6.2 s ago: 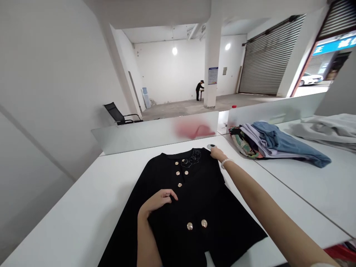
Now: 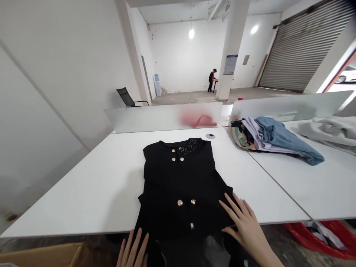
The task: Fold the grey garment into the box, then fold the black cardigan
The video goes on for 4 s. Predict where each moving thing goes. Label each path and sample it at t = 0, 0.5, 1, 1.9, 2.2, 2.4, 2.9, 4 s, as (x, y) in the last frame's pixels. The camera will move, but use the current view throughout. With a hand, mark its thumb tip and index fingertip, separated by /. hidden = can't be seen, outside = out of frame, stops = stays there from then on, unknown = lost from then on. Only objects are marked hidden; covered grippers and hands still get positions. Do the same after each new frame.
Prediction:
black cardigan with gold buttons: (182, 184) (187, 200) (192, 208) (186, 175) (191, 184) (193, 184) (201, 185) (203, 209)
right hand: (224, 221)/(220, 201) (258, 248)/(241, 234) (256, 208)/(243, 201) (220, 178)/(221, 167) (229, 184)/(227, 175) (234, 190)/(231, 181) (199, 192)/(199, 179) unknown

